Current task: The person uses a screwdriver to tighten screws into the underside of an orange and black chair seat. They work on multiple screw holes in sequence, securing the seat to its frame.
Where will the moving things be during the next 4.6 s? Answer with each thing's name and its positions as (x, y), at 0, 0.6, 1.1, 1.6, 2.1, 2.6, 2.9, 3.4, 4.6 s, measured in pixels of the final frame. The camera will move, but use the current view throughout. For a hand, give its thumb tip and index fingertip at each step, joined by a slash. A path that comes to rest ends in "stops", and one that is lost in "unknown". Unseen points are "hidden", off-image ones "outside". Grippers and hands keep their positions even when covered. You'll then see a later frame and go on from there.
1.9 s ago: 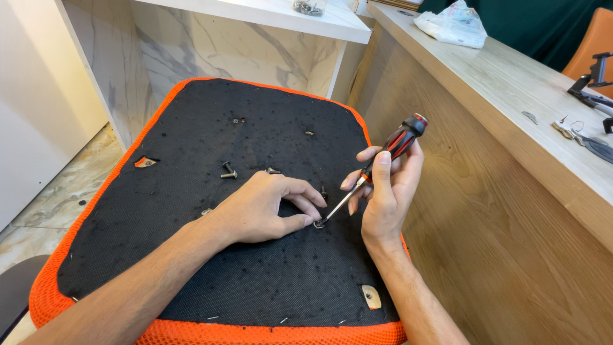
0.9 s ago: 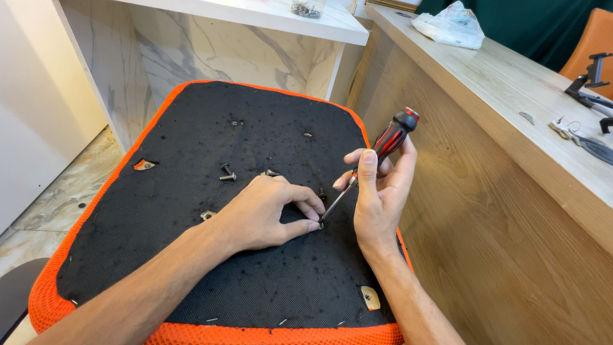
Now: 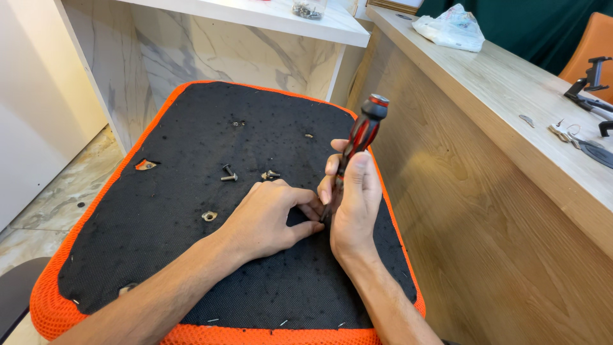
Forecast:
left hand: (318, 229)/(316, 218) (318, 228)/(319, 216) (316, 226)/(318, 217) (313, 213)/(325, 207) (323, 226)/(318, 217) (321, 226)/(313, 218) (293, 193)/(299, 176) (317, 219)/(316, 189) (311, 219)/(308, 194)
right hand: (365, 155)/(336, 144) (387, 153)/(346, 142) (354, 152)/(340, 132) (369, 153)/(353, 133) (354, 152)/(341, 132) (362, 154)/(333, 143) (384, 153)/(342, 135) (380, 155)/(335, 140) (346, 157)/(333, 152)

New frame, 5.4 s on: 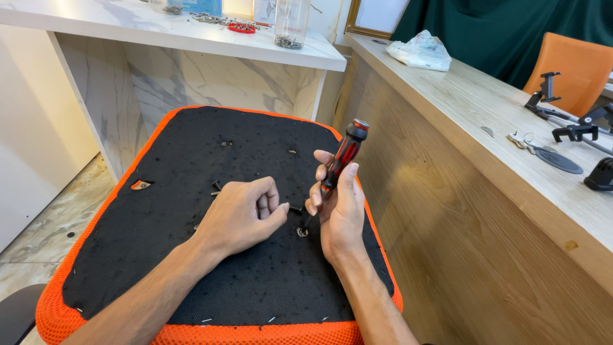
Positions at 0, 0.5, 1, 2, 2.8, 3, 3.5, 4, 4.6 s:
left hand: (286, 209)/(271, 213) (294, 238)/(294, 234) (295, 235)/(294, 226) (294, 233)/(294, 223) (294, 234)/(295, 227) stops
right hand: (356, 166)/(321, 158) (347, 165)/(324, 159) (347, 165)/(324, 159) (351, 162)/(335, 155) (338, 162)/(315, 155) (343, 161)/(313, 156) (330, 163)/(312, 160) (357, 164)/(322, 152) (354, 163)/(326, 157)

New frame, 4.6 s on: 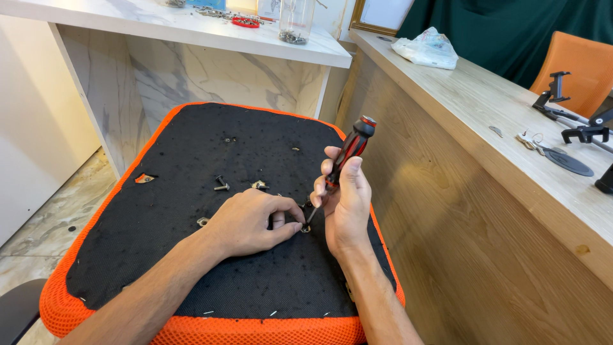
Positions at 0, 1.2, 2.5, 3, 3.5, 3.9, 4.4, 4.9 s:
right hand: (358, 160)/(330, 153) (346, 156)/(334, 155) (349, 158)/(331, 150) (344, 157)/(325, 150) (340, 157)/(332, 156) (359, 160)/(332, 149) (354, 157)/(333, 147) (361, 159)/(339, 144)

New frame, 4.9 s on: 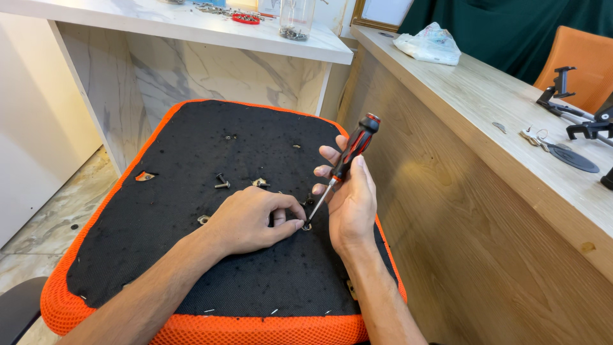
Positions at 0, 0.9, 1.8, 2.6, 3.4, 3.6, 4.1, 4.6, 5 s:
right hand: (363, 156)/(341, 140) (366, 158)/(330, 147) (350, 156)/(335, 153) (344, 151)/(332, 152) (354, 155)/(329, 144) (331, 154)/(325, 150) (335, 154)/(327, 148) (335, 158)/(330, 155) (341, 153)/(331, 149)

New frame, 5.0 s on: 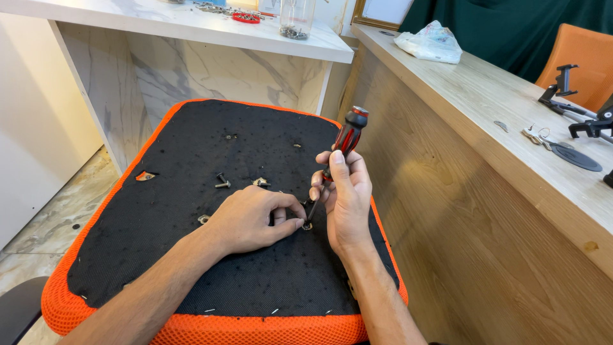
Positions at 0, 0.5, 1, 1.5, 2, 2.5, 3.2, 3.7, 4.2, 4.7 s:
red and black screwdriver: (338, 156) (338, 160) (359, 168) (338, 157) (341, 158) (339, 158) (341, 159) (337, 156) (329, 155) (338, 157)
right hand: (342, 151)/(332, 148) (328, 156)/(332, 153) (346, 155)/(346, 157) (338, 151)/(331, 148) (340, 150)/(331, 156) (343, 152)/(329, 151) (358, 155)/(331, 146) (350, 154)/(325, 144) (339, 154)/(318, 145) (343, 151)/(329, 149)

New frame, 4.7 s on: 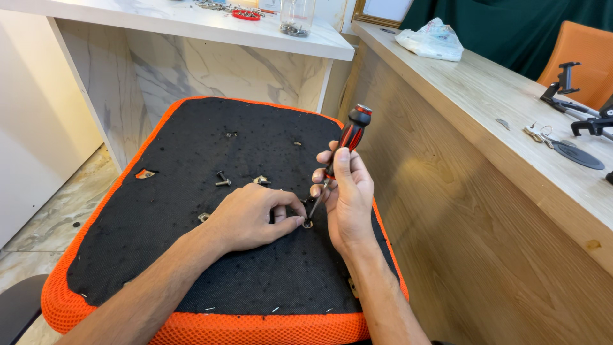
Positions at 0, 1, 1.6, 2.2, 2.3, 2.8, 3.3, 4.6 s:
left hand: (298, 224)/(298, 219) (300, 222)/(299, 219) (299, 223)/(298, 219) (298, 224)/(299, 219) (297, 224)/(299, 217) (286, 221)/(300, 201) (285, 220)/(298, 212) (283, 220)/(296, 212)
right hand: (346, 148)/(331, 146) (334, 151)/(325, 148) (355, 152)/(320, 148) (354, 150)/(326, 143) (337, 149)/(326, 151) (328, 152)/(326, 152) (334, 152)/(326, 150) (353, 152)/(328, 141)

